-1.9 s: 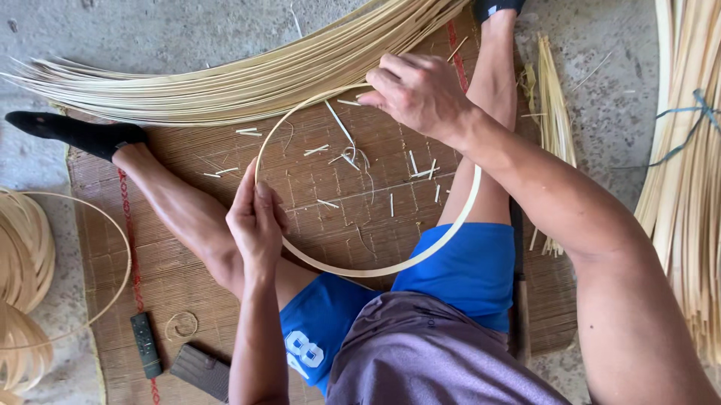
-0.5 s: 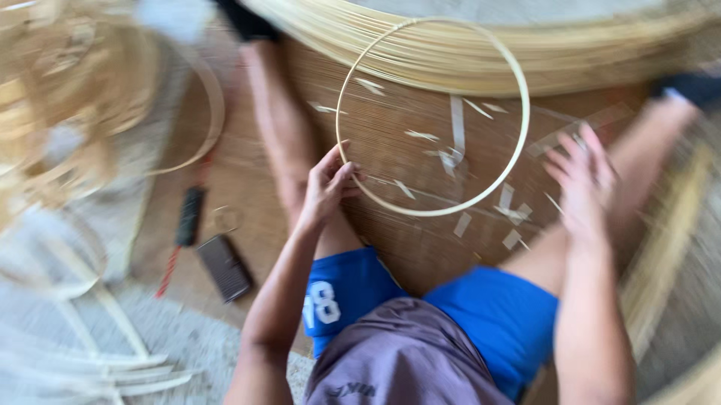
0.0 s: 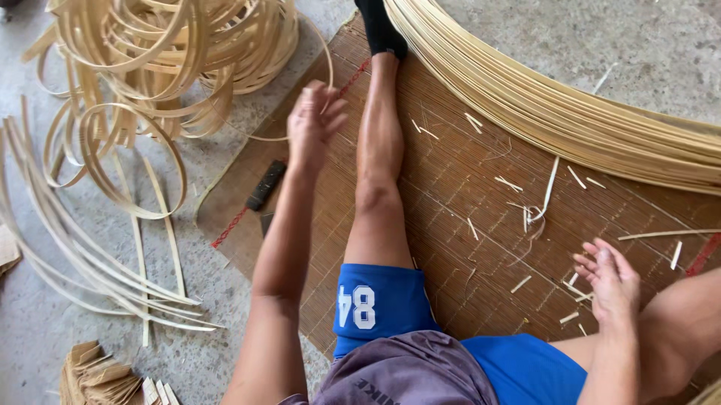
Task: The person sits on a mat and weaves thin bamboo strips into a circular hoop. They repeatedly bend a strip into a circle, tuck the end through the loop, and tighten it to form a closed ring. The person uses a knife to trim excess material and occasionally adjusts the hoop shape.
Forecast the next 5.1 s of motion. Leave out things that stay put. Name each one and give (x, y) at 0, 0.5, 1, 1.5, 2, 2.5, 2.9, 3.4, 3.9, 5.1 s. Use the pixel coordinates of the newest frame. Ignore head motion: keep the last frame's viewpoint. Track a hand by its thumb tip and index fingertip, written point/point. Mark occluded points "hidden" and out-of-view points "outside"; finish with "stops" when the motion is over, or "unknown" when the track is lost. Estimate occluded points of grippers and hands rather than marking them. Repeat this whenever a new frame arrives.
wide bamboo hoop strip: hidden (504, 139) (488, 116) (507, 110) (554, 132) (539, 149) (591, 157) (553, 158) (575, 173) outside
left hand: (307, 95)/(319, 88) (489, 113)/(488, 115) (491, 113)/(490, 120) (522, 117)/(522, 115) (544, 120)/(546, 118) (502, 110)/(509, 110) (509, 92)/(517, 89) (580, 166)/(597, 163) (571, 167)/(587, 162) (531, 155)/(540, 162)
right hand: (600, 248)/(594, 238) (587, 262)/(580, 252) (576, 252)/(570, 241) (651, 246)/(652, 228) outside outside outside outside outside outside

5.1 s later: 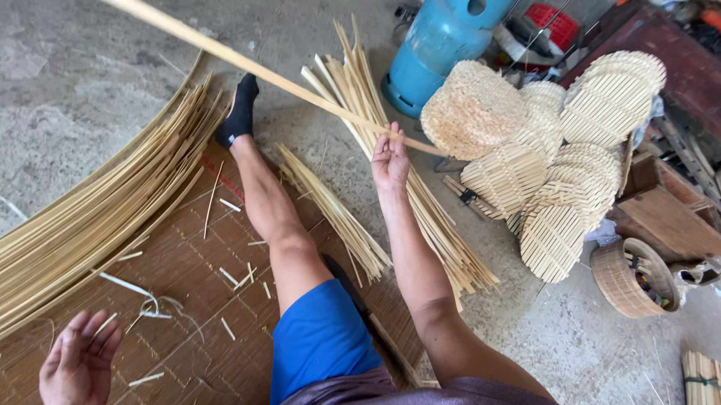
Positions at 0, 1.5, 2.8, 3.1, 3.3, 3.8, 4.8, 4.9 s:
wide bamboo hoop strip: (265, 74) (234, 152) (224, 299) (237, 337) (225, 400) outside outside outside
left hand: (70, 329)/(89, 318) (79, 333)/(102, 322) outside outside outside (153, 384)/(158, 383) (166, 382)/(168, 384) (167, 382)/(169, 383)
right hand: (403, 135)/(399, 126) (327, 168)/(320, 163) (324, 160)/(323, 170) (300, 152)/(299, 152) (302, 159)/(300, 155) (213, 347)/(189, 359) (206, 356)/(176, 357) (207, 356)/(178, 361)

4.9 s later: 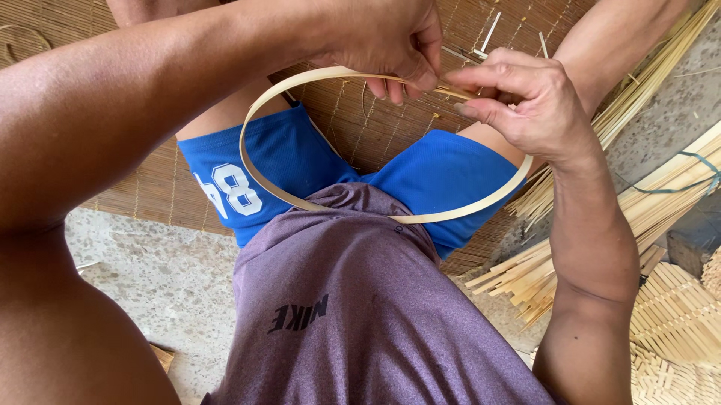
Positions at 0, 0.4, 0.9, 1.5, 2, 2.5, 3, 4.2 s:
wide bamboo hoop strip: (385, 150) (387, 150) (437, 184) (417, 182) (412, 186) (448, 194) (461, 206) (439, 203)
thin bamboo binding strip: hidden hidden hidden hidden (591, 178) (683, 196) (505, 45) (391, 174)
left hand: (429, 81)/(424, 81) (426, 91)/(421, 84) (430, 114)/(436, 102) (390, 108)/(385, 105) (387, 111)/(381, 106) (417, 133)/(422, 121) (427, 199)/(462, 169) (409, 197)/(441, 173)
right hand: (462, 111)/(454, 77) (467, 108)/(454, 92) (456, 132)/(452, 112) (578, 217)/(576, 218) (571, 217)/(567, 210) (626, 254)/(618, 245) (475, 114)/(478, 117) (422, 149)/(420, 155)

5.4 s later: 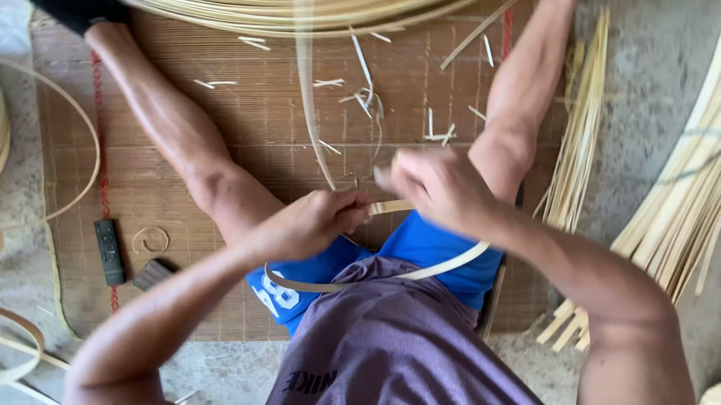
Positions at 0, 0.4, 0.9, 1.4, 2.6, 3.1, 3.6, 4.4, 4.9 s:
wide bamboo hoop strip: (377, 245) (391, 247) (390, 240) (395, 241) (384, 218) (392, 288) (374, 307) (280, 235) (301, 241)
thin bamboo binding strip: (308, 101) (302, 221) (361, 282) hidden (536, 49) (467, 160) (459, 225) (371, 66) (390, 71)
wooden-handled knife: (499, 270) (499, 270) (499, 270) (499, 270) (499, 270) hidden hidden (516, 262) (502, 259)
left hand: (366, 216)/(371, 209) (366, 217)/(359, 204) (363, 205)/(360, 199) (360, 209)/(367, 206) (366, 114)/(364, 91) (356, 181)/(352, 168) (333, 208)/(341, 210) (287, 131)/(282, 135) (306, 136)/(305, 135)
right hand: (372, 185)/(389, 189) (356, 194)/(363, 198) (383, 242)/(374, 228) (378, 212)/(371, 203) (371, 93)/(374, 89) (388, 176)/(392, 169) (357, 213)/(361, 205) (528, 199)/(546, 194) (502, 183)/(484, 172)

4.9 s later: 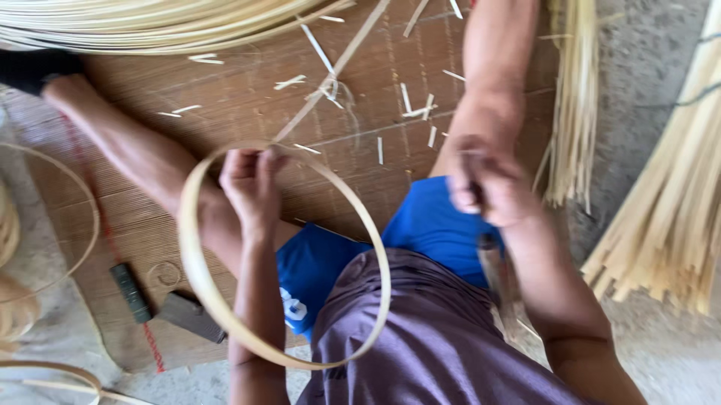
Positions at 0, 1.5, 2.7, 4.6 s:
wide bamboo hoop strip: (286, 254) (216, 96) (270, 142) (347, 102)
thin bamboo binding strip: (338, 68) (365, 55) stops
wooden-handled knife: (487, 239) (406, 233) (386, 215) (386, 215)
left hand: (270, 150)/(269, 149) (251, 171)/(249, 167) (152, 134)/(164, 111) (232, 165)/(218, 129)
right hand: (474, 159)/(454, 152) (361, 161)/(334, 148) (395, 58)/(376, 13) outside

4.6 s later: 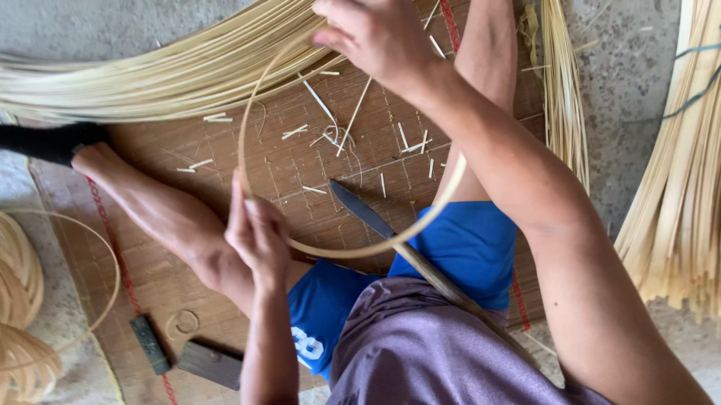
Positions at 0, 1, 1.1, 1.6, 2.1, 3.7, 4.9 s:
wide bamboo hoop strip: (355, 141) (162, 117) (8, 194) hidden hidden hidden hidden
wooden-handled knife: (397, 242) (397, 242) (397, 242) (397, 242) (392, 248) (541, 227) hidden
wide bamboo strip: hidden hidden hidden hidden (247, 111) (280, 129) (381, 283)
left hand: (259, 202)/(246, 172) (167, 241)/(133, 234) (49, 313)/(19, 312) (136, 209)/(142, 196) (239, 105)/(246, 106) (201, 143)/(211, 148) (130, 205)/(127, 191)
right hand: (314, 40)/outside (396, 97)/(387, 78) (386, 119)/(375, 106) (367, 207)/(361, 179) (363, 214)/(360, 200) (540, 172)/(549, 148) (542, 27)/(520, 28)

